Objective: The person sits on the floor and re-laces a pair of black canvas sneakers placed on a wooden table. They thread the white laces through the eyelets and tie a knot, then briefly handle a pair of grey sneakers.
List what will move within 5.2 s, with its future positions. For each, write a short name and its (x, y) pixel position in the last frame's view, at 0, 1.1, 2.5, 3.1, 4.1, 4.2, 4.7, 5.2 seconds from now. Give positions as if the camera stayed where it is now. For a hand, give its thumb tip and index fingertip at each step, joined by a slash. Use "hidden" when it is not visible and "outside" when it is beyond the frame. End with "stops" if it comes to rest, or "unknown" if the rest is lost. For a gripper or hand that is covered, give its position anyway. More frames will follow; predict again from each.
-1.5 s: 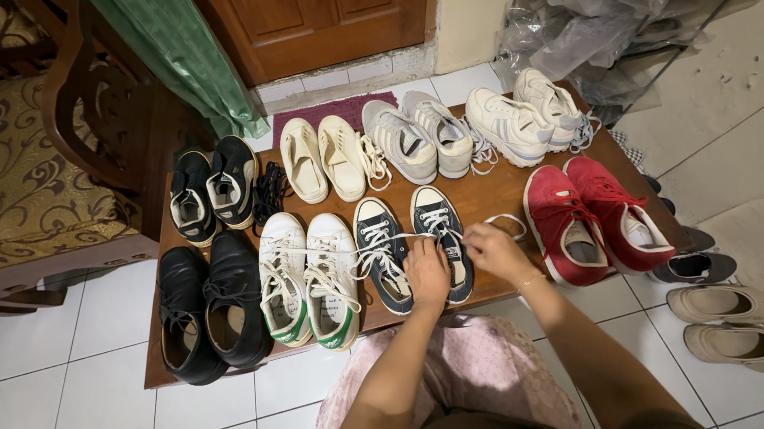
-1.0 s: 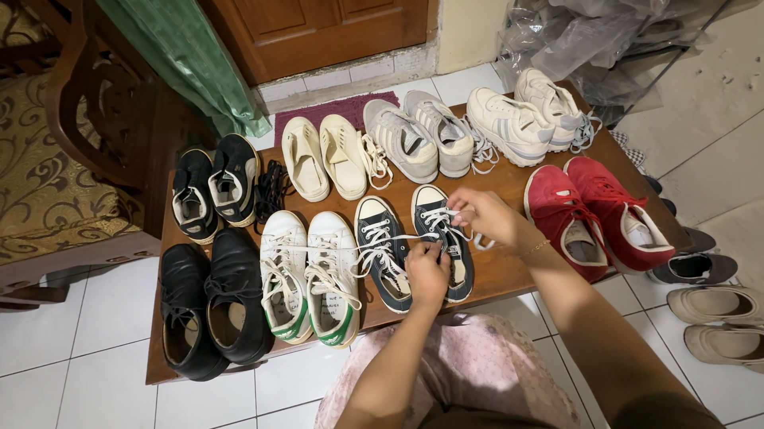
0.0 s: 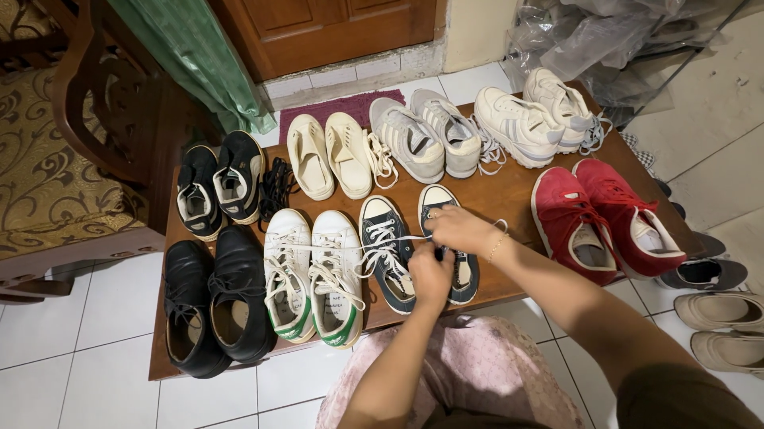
left hand: (449, 252)/(439, 246) (442, 245)/(442, 253) (446, 247)/(443, 243) (443, 235)/(438, 234) (444, 236)/(427, 226) (442, 235)/(426, 224) (439, 235)/(426, 228) (429, 220)/(419, 213)
right hand: (441, 243)/(443, 239) (448, 249)/(447, 243) (457, 252)/(456, 247) (456, 284)/(455, 281) (461, 263)/(459, 257) (463, 259)/(462, 253) (451, 246)/(449, 247) (455, 259)/(455, 255)

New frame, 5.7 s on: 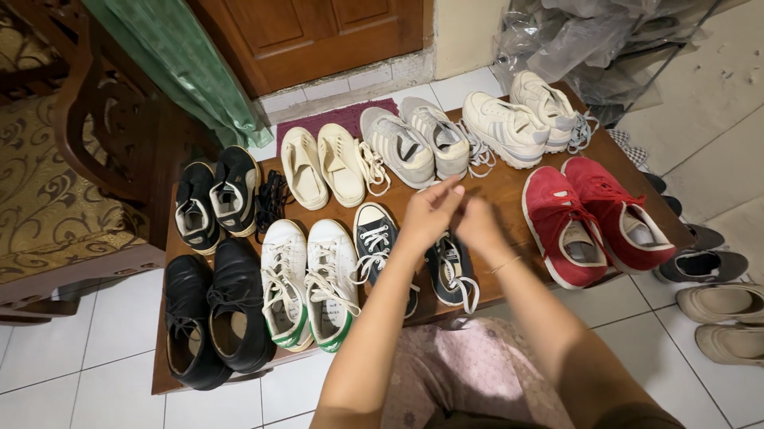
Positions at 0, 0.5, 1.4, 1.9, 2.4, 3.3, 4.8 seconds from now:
white shoelace: (454, 265) (462, 218) (443, 229) stops
left hand: (455, 192)/(451, 178) (454, 253)/(448, 251) (443, 246)/(444, 242) (438, 241)/(439, 236) (443, 243)/(445, 241) (447, 248)/(444, 243) (450, 244)/(445, 238)
right hand: (450, 210)/(445, 197) (568, 133)/(561, 120) (458, 223)/(453, 217) (465, 231)/(463, 242) (465, 224)/(459, 232) (448, 236)/(450, 228) (450, 231)/(447, 232)

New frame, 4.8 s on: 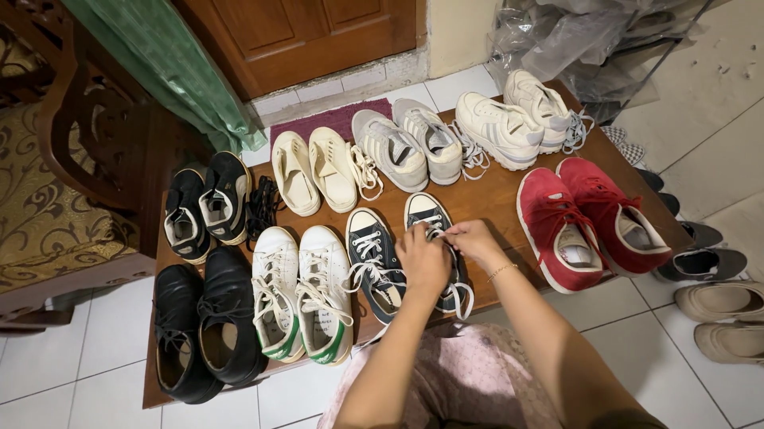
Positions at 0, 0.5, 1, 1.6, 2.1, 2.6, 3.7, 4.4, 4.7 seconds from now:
white shoelace: (434, 232) (434, 232) (434, 234) (434, 239) (437, 250) (437, 253) (463, 254) (437, 242) (436, 245)
left hand: (445, 250)/(440, 244) (439, 251)/(436, 244) (438, 246)/(440, 246) (447, 262)/(447, 257) (444, 278)/(445, 268) (427, 271)/(424, 248) (442, 252)/(441, 248) (355, 218)/(337, 216) (434, 260)/(418, 242)
right hand: (445, 236)/(442, 237) (452, 234)/(448, 227) (447, 234)/(445, 234) (452, 239)/(447, 229) (457, 273)/(442, 247) (457, 257)/(443, 245) (548, 184)/(545, 209) (470, 243)/(462, 239) (456, 251)/(454, 252)

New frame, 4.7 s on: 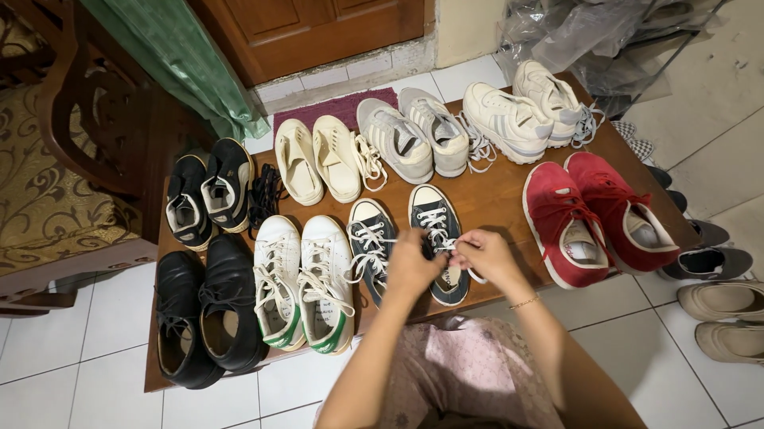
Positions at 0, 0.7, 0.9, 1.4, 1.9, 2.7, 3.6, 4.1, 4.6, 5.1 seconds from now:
white shoelace: (438, 240) (433, 241) (432, 242) (432, 241) (433, 239) (430, 232) (436, 228) (440, 229) (429, 219) (430, 227)
left hand: (436, 254)/(420, 236) (429, 255)/(430, 253) (429, 256)/(431, 253) (428, 257)/(431, 254) (423, 250)/(425, 254) (311, 242)/(288, 240) (443, 233)/(430, 232) (448, 209)/(443, 212) (389, 67)/(399, 78) (427, 183)/(422, 198)
right hand: (458, 246)/(456, 247) (439, 256)/(438, 249) (439, 254)/(438, 248) (437, 252)/(436, 248) (435, 241)/(440, 231) (459, 221)/(461, 199) (453, 243)/(456, 227) (455, 246)/(457, 229) (454, 244)/(454, 236) (456, 241)/(453, 238)

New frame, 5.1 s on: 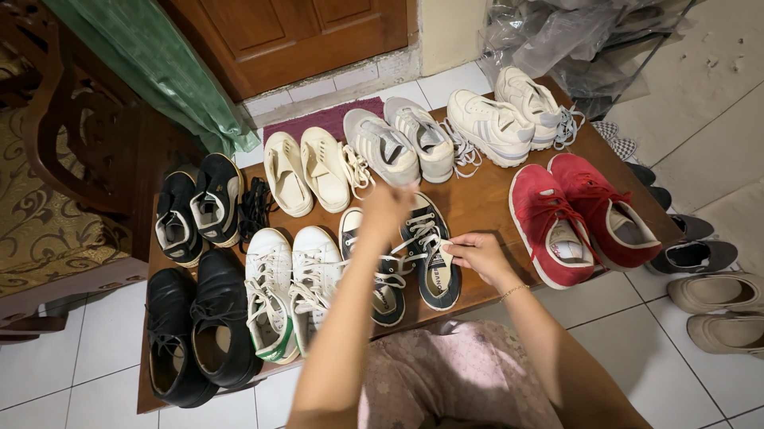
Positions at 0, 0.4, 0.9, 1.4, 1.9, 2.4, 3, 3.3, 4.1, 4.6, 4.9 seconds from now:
white shoelace: (420, 234) (421, 232) (420, 228) (420, 232) (423, 236) (422, 237) (422, 238) (421, 236) (423, 236) (440, 241) (454, 239)
left hand: (416, 191)/(411, 206) (443, 235)/(434, 236) (381, 157)/(394, 165) (404, 176)/(407, 175) (443, 252)/(446, 250) (436, 252)/(433, 254) (440, 255)/(438, 256) (443, 251)/(438, 248) (448, 251)/(446, 250) (440, 267)/(425, 245) (432, 264)/(408, 250)
right hand: (448, 247)/(446, 244) (451, 248)/(447, 244) (448, 246)/(446, 244) (452, 245)/(448, 243) (458, 246)/(452, 243) (455, 244)/(450, 243) (455, 246)/(450, 243) (455, 246)/(449, 243) (458, 237)/(447, 239) (488, 219)/(490, 211) (625, 175)/(639, 162)

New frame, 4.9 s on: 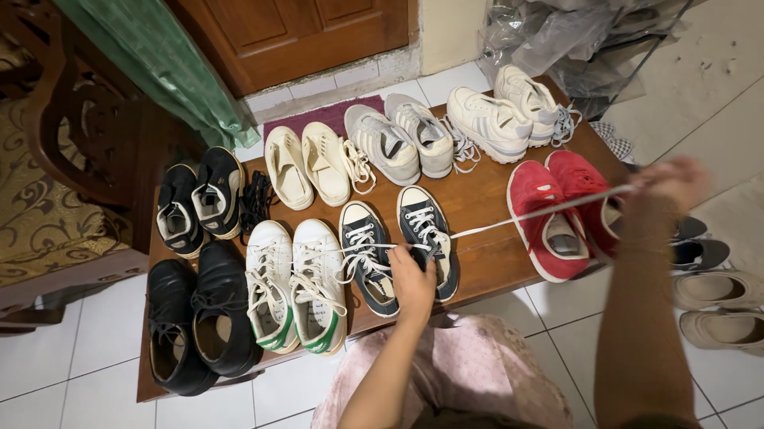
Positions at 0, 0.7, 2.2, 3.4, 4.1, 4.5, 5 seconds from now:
white shoelace: (454, 236) (431, 243) (431, 190) (411, 211) (419, 207) (417, 203) (423, 200)
left hand: (432, 260)/(409, 246) (421, 252)/(413, 241) (411, 180)/(442, 146) (401, 174)/(405, 160) (396, 168)/(409, 167) (391, 165)/(404, 163) (400, 176)/(411, 167)
right hand: (621, 174)/(635, 161) (448, 246)/(447, 239) (440, 173)/(432, 166) (428, 214)/(415, 191) (436, 203)/(431, 197) (439, 211)/(430, 196) (455, 184)/(450, 178)

